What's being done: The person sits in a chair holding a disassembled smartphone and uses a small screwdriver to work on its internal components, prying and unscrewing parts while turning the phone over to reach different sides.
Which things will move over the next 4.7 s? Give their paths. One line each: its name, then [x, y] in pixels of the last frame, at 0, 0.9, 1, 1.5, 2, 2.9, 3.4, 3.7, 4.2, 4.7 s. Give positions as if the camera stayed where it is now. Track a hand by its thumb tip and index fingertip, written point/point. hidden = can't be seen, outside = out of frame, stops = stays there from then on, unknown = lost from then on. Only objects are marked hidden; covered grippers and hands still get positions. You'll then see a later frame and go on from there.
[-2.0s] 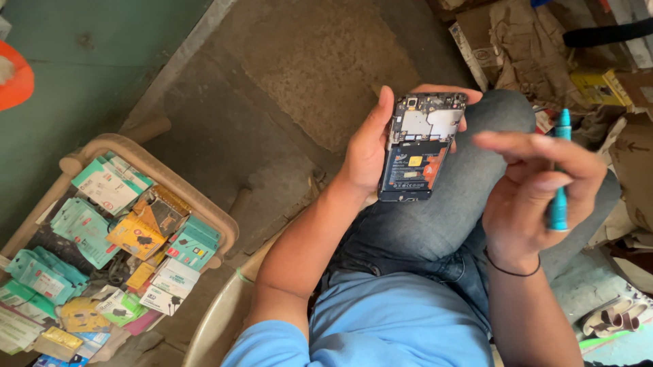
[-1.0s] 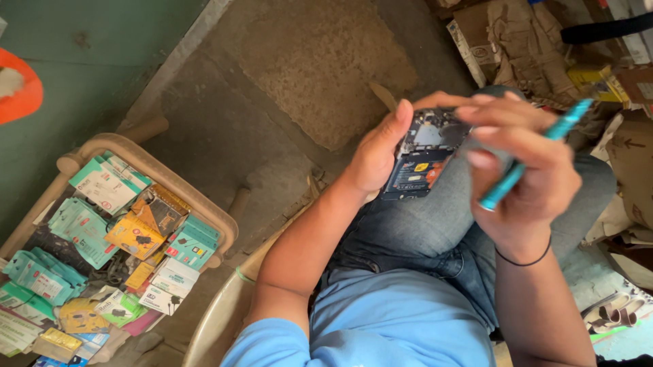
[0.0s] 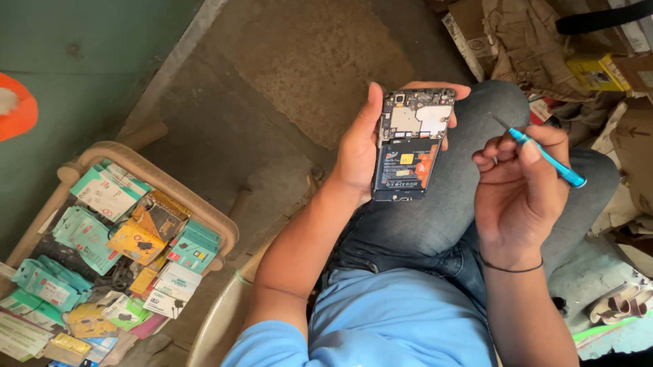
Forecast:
small turquoise screwdriver: [537, 151] [451, 185] [442, 178] [436, 170] [525, 143] [441, 157] [454, 146] [461, 153] [456, 133] [540, 157]
left hand: [367, 80]/[451, 98] [375, 88]/[454, 97] [381, 89]/[457, 98] [393, 100]/[463, 104] [385, 90]/[467, 99] [380, 88]/[457, 97] [375, 83]/[461, 96] [370, 81]/[457, 90] [376, 86]/[456, 93] [375, 76]/[465, 87]
right hand: [530, 152]/[528, 148] [426, 159]/[433, 144] [418, 153]/[427, 141] [438, 161]/[424, 143] [467, 156]/[471, 141] [410, 157]/[432, 133] [417, 152]/[442, 138] [424, 152]/[452, 128] [422, 145]/[444, 122] [501, 148]/[492, 134]

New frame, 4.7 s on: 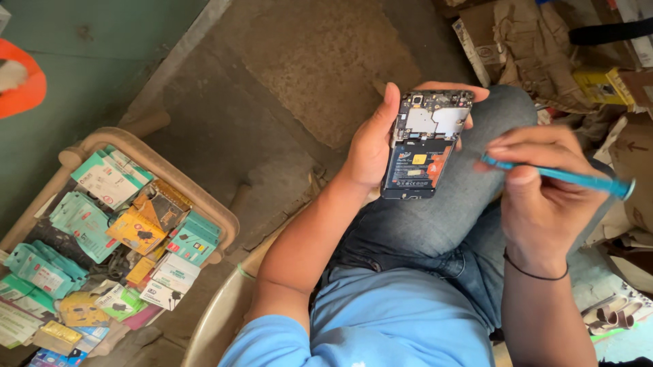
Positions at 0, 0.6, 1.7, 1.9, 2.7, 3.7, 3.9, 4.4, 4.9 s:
disassembled smartphone: [424, 144] [424, 137] [422, 143] [427, 154] [423, 164] [419, 166] [418, 163] [421, 160] [422, 171]
small turquoise screwdriver: [543, 171] [454, 171] [473, 168] [578, 158] [567, 106] [548, 79] [551, 78] [577, 127] [544, 157]
left hand: [383, 81]/[471, 98] [381, 99]/[460, 100] [380, 95]/[466, 103] [387, 103]/[469, 115] [390, 116]/[456, 125] [391, 117]/[458, 134] [387, 105]/[459, 125] [382, 90]/[471, 121] [380, 103]/[469, 132]
right hand: [505, 160]/[496, 146] [425, 164]/[417, 144] [462, 161]/[436, 153] [522, 150]/[536, 140] [510, 121]/[518, 115] [498, 102]/[502, 103] [499, 101]/[504, 99] [562, 134]/[552, 136] [528, 167]/[542, 155]

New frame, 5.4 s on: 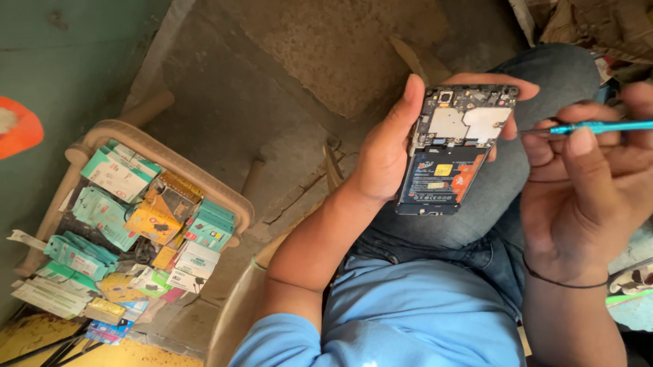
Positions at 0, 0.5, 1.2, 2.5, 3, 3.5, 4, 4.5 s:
disassembled smartphone: [453, 149] [452, 149] [438, 154] [432, 167] [432, 171] [435, 171] [444, 169] [447, 159]
small turquoise screwdriver: [606, 127] [591, 156] [598, 170] [600, 171] [597, 154] [592, 142] [608, 158] [541, 187]
left hand: [406, 74]/[503, 105] [400, 77]/[511, 97] [386, 77]/[494, 107] [382, 93]/[493, 136] [389, 99]/[495, 138] [396, 101]/[497, 139] [406, 109]/[500, 132] [417, 102]/[504, 112]
right hand: [573, 141]/[614, 118] [567, 160]/[604, 149] [592, 173]/[603, 165] [577, 159]/[590, 150] [578, 146]/[577, 153] [577, 139]/[567, 149] [652, 165]/[599, 155] [510, 139]/[525, 118]

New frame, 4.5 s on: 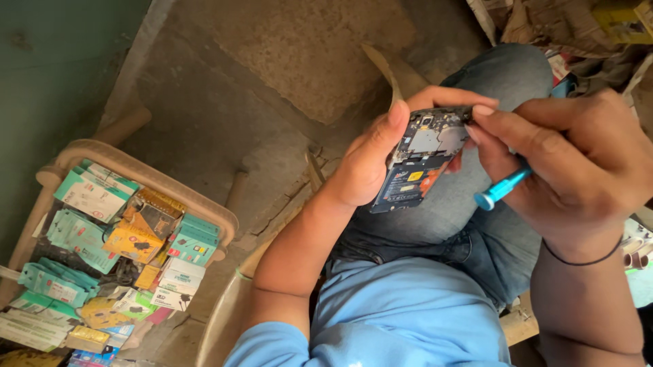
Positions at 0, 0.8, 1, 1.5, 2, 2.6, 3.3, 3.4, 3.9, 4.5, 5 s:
disassembled smartphone: [422, 159] [432, 147] [430, 148] [418, 161] [409, 161] [414, 166] [418, 168] [418, 169] [417, 178] [419, 183] [423, 189]
small turquoise screwdriver: [515, 180] [482, 178] [487, 176] [574, 150] [552, 144] [545, 129] [545, 124] [551, 128] [575, 157] [571, 148] [567, 140]
left hand: [386, 104]/[474, 109] [420, 109]/[475, 109] [415, 111]/[473, 108] [383, 89]/[471, 121] [372, 88]/[462, 119] [377, 98]/[469, 132] [385, 106]/[471, 130] [390, 111]/[471, 130] [393, 127]/[464, 144] [397, 145]/[462, 156] [396, 158]/[463, 175]
right hand: [483, 135]/[493, 114] [472, 129]/[476, 109] [485, 135]/[483, 115] [607, 147]/[575, 138] [535, 142]/[538, 131] [546, 128]/[528, 132] [552, 127]/[529, 133] [560, 127]/[536, 133] [539, 164]/[537, 140] [540, 153]/[539, 138] [539, 156]/[529, 153]

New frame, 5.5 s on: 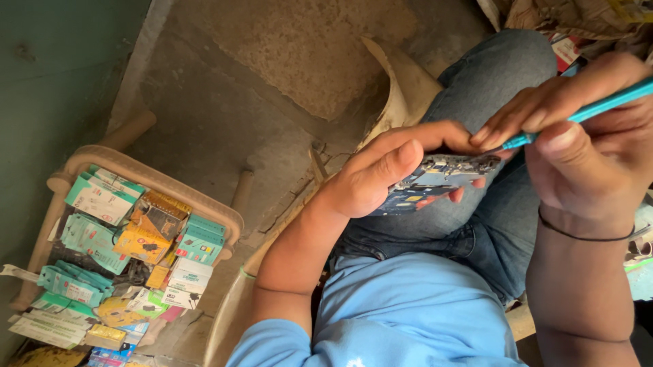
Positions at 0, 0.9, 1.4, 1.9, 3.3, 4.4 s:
disassembled smartphone: [428, 182] [426, 182] [427, 182] [429, 180] [423, 178] [435, 171]
small turquoise screwdriver: [573, 119] [552, 98] [545, 98] [533, 104] [535, 95] [552, 138]
left hand: [402, 146]/[470, 162] [399, 108]/[472, 150] [401, 104]/[472, 145] [404, 100]/[470, 149] [396, 101]/[466, 143] [427, 129]/[475, 138]
right hand: [554, 132]/[545, 127] [558, 99]/[539, 118] [556, 95]/[535, 116] [559, 101]/[527, 120] [548, 91]/[526, 115] [563, 159]/[526, 131]

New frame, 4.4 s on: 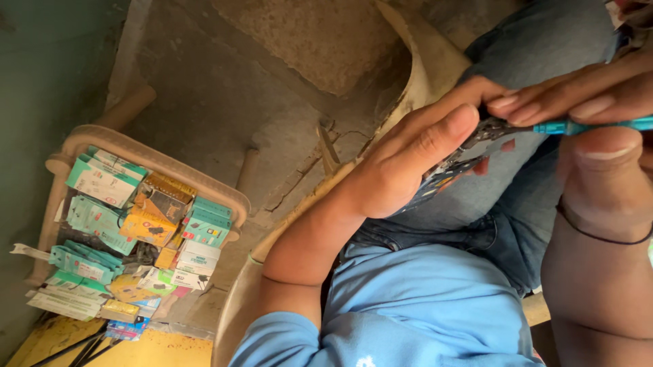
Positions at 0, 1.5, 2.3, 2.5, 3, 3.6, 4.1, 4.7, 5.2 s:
disassembled smartphone: [461, 159] [466, 173] [447, 173] [447, 172] [434, 175] [427, 178] [424, 176] [424, 174] [423, 179]
small turquoise screwdriver: [602, 125] [548, 52] [514, 40] [511, 39] [501, 34] [488, 37] [507, 41] [531, 50] [615, 141]
left hand: [457, 114]/[507, 122] [463, 140]/[507, 131] [450, 134]/[490, 120] [448, 131]/[492, 118] [438, 121]/[490, 140] [418, 121]/[475, 144] [414, 123]/[471, 132] [411, 119]/[479, 108] [404, 136]/[473, 149]
right hand: [613, 151]/[570, 116] [507, 75]/[509, 76] [486, 64]/[483, 65] [479, 61]/[476, 66] [469, 55]/[465, 53] [452, 64]/[449, 57] [461, 64]/[461, 71] [526, 49]/[503, 64] [613, 151]/[571, 135]

